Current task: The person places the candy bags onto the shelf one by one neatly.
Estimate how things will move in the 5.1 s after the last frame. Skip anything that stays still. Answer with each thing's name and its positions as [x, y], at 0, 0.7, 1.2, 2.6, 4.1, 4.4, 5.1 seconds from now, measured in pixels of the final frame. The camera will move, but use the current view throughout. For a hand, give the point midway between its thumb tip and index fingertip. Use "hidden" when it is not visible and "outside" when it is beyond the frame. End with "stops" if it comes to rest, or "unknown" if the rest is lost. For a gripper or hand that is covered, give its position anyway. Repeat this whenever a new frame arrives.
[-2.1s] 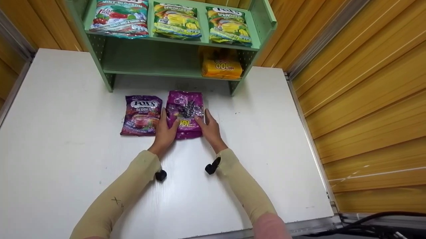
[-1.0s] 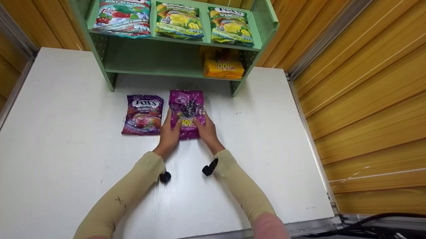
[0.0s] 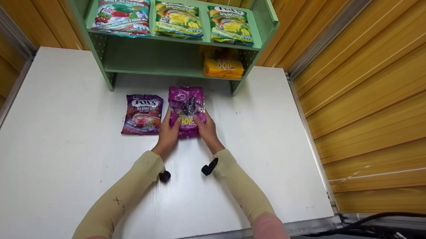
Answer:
magenta Lot 100 candy bag: [186, 111] [187, 107] [186, 104] [182, 92] [181, 83] [181, 82] [180, 79]
left hand: [178, 113] [177, 110] [176, 108] [170, 96] [167, 84] [167, 81] [167, 80]

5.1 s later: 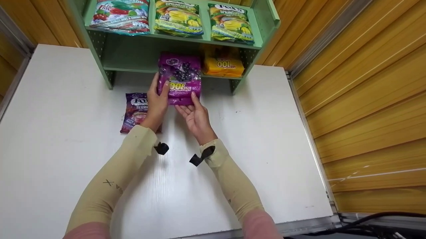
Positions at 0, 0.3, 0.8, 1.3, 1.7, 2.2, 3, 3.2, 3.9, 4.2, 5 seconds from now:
magenta Lot 100 candy bag: [180, 78] [179, 76] [179, 73] [178, 69] [179, 66] [179, 63] [180, 60] [180, 60] [179, 58] stops
right hand: [193, 95] [193, 93] [192, 89] [192, 85] [193, 82] [193, 79] [191, 78] [189, 77] [185, 76] [185, 75] [184, 71]

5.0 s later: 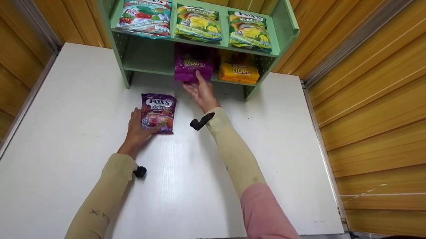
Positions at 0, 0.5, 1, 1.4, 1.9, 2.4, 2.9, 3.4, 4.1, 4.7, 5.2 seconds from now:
right hand: [199, 75] [198, 74] [195, 77] [194, 90] [188, 100] [188, 103] [186, 106] [182, 108] [166, 112] stops

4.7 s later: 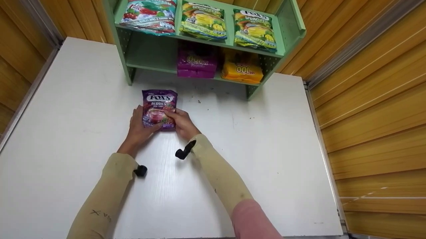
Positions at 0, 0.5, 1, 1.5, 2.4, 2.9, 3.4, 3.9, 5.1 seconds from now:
purple Fox's Berries candy bag: [160, 110] [158, 109] [157, 107] [158, 105] [157, 100] [156, 99] [155, 97] [152, 94] [152, 81]
left hand: [153, 117] [151, 114] [147, 111] [141, 109] [149, 110] [148, 109] [147, 107] [144, 104] [144, 90]
right hand: [167, 111] [167, 111] [166, 110] [168, 108] [168, 104] stops

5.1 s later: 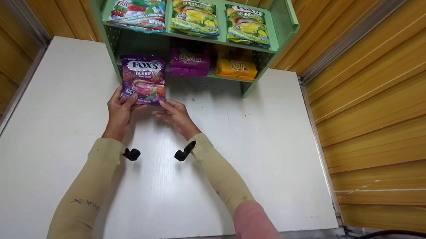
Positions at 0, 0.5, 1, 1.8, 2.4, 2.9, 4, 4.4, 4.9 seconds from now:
purple Fox's Berries candy bag: [144, 80] [145, 77] [146, 75] [145, 71] [144, 69] [143, 68] [144, 67] [145, 66] [146, 62]
left hand: [136, 89] [137, 85] [137, 82] [134, 82] [129, 89] [125, 91] [133, 90] [136, 88] [137, 83]
right hand: [162, 103] [163, 100] [163, 98] [162, 94] [162, 92] [162, 91] [168, 89] [168, 87] [165, 86]

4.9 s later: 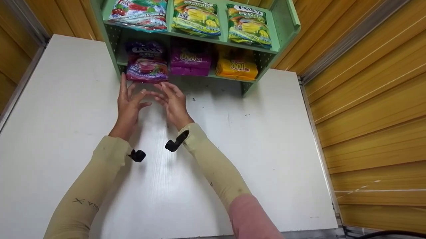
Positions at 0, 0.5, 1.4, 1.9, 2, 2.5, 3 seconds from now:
purple Fox's Berries candy bag: [147, 61] [147, 58] [146, 55] [146, 53] stops
left hand: [137, 83] [135, 79] [133, 73] [133, 70] [133, 70] stops
right hand: [166, 85] [168, 82] [165, 79] [162, 77] [161, 77] stops

